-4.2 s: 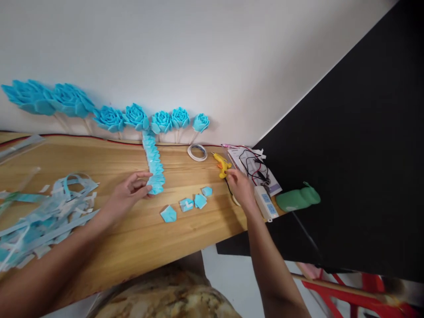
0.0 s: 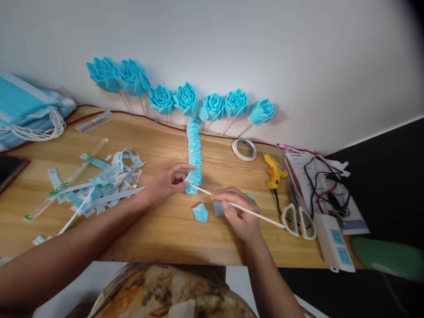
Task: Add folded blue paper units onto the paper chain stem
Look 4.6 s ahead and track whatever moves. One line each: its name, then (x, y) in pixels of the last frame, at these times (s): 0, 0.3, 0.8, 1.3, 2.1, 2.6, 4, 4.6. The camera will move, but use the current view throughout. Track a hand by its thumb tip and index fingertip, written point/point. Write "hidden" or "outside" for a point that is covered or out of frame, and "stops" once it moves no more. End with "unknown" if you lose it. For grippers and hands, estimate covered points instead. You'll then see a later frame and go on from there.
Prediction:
thin wooden stick: (237, 206) (239, 203) (235, 171) (218, 183) (213, 183) (214, 181) (269, 187) (229, 205)
left hand: (191, 186)/(194, 171) (191, 186)/(191, 171) (191, 180)/(191, 164) (191, 182)/(192, 165) (193, 185)/(195, 167) (191, 178)/(196, 166) (187, 180)/(191, 170) (184, 176)/(184, 180)
right hand: (223, 201)/(214, 200) (232, 198)/(224, 197) (232, 181)/(221, 171) (198, 181)/(198, 164) (197, 183)/(193, 165) (201, 182)/(195, 164) (262, 180)/(251, 182) (222, 205)/(216, 204)

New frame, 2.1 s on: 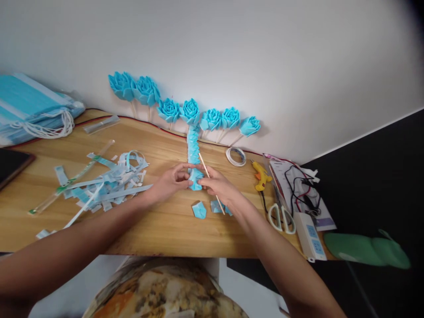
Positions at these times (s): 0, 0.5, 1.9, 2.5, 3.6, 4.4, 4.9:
thin wooden stick: (212, 183) (212, 181) (258, 184) (226, 201) (205, 195) (208, 191) (240, 204)
left hand: (195, 183)/(196, 168) (194, 176)/(197, 167) (188, 179)/(191, 172) (186, 177)/(185, 181) (185, 176)/(179, 187) (196, 181)/(194, 188) (196, 180)/(192, 186)
right hand: (198, 182)/(194, 167) (202, 181)/(195, 166) (253, 178)/(244, 181) (220, 201)/(215, 200) (199, 195)/(199, 199) (205, 195)/(199, 193) (244, 202)/(231, 201)

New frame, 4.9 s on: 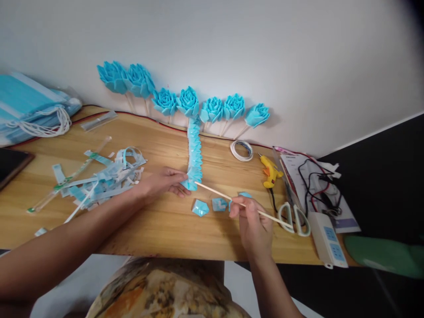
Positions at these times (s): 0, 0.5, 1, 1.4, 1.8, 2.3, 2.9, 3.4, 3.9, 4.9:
thin wooden stick: (243, 204) (234, 202) (229, 209) (234, 208) (233, 209) (229, 207) (228, 209) stops
left hand: (193, 178)/(192, 184) (193, 177)/(190, 186) (194, 177)/(191, 186) (193, 171)/(190, 180) (190, 177)/(184, 179) (189, 181)/(185, 185) (190, 181)/(185, 188) (189, 178)/(183, 188) (183, 181)/(181, 183) (181, 174)/(182, 178)
right hand: (249, 202)/(233, 200) (234, 199)/(221, 200) (223, 206)/(210, 207) (228, 205)/(217, 205) (228, 206)/(216, 206) (224, 204)/(212, 206) (221, 205)/(210, 206) (221, 204)/(211, 210) (221, 206)/(211, 206) (223, 205)/(217, 196)

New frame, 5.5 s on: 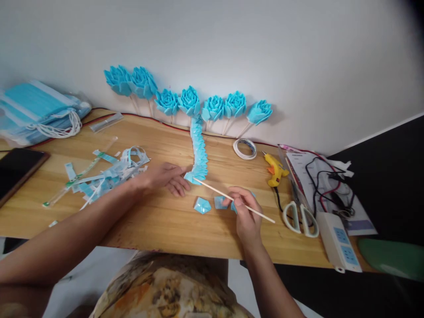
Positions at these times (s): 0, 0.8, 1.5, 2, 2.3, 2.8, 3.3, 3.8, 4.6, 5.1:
thin wooden stick: (235, 200) (231, 204) (230, 206) (228, 203) (228, 202) (228, 203) (229, 205) (228, 207) (252, 220) (297, 225)
left hand: (191, 168)/(190, 183) (194, 177)/(189, 182) (190, 175)/(187, 182) (188, 174)/(189, 178) (190, 169)/(187, 179) (189, 176)/(187, 182) (190, 179)/(187, 184) (190, 179)/(185, 183) (188, 175)/(183, 179) (190, 179)/(185, 179)
right hand: (235, 198)/(230, 190) (229, 201)/(222, 195) (228, 203)/(221, 198) (228, 202)/(220, 199) (226, 202)/(218, 201) (228, 202)/(219, 202) (227, 203)/(218, 204) (226, 206)/(217, 206) (251, 218)/(241, 214) (295, 234)/(287, 220)

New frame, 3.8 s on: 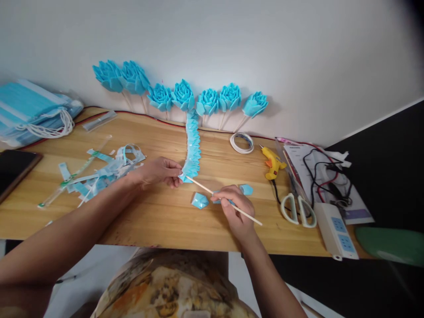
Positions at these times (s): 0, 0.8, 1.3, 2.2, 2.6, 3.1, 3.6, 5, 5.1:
thin wooden stick: (225, 201) (249, 212) (294, 216) hidden hidden hidden hidden hidden hidden
folded blue paper unit: (200, 201) (200, 201) (200, 201) (200, 201) (200, 201) (200, 201) (199, 200) (184, 183) (184, 183)
left hand: (186, 175)/(182, 179) (184, 171)/(180, 175) (185, 174)/(181, 175) (187, 168)/(183, 176) (188, 166)/(186, 178) (190, 175)/(186, 179) (187, 171)/(184, 177) stops
right hand: (222, 200)/(214, 200) (247, 210)/(237, 207) (292, 224)/(284, 211) (200, 176)/(201, 158) (196, 177)/(199, 155) (198, 177)/(200, 155) (208, 194)/(207, 194) (191, 180)/(187, 175) (192, 180)/(188, 174)

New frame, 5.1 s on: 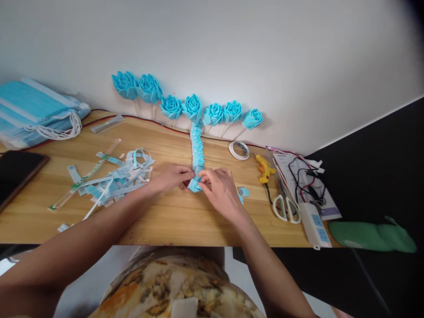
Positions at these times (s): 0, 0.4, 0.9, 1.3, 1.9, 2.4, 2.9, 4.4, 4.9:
folded blue paper unit: (194, 185) (195, 185) (194, 188) (195, 188) (194, 185) (195, 213) stops
right hand: (201, 183)/(198, 178) (203, 182)/(198, 177) (202, 186)/(196, 181) (202, 187)/(198, 183) (203, 186)/(201, 186) (239, 197)/(235, 195) (295, 190)/(293, 186) (240, 193)/(231, 197) (233, 200)/(225, 201)

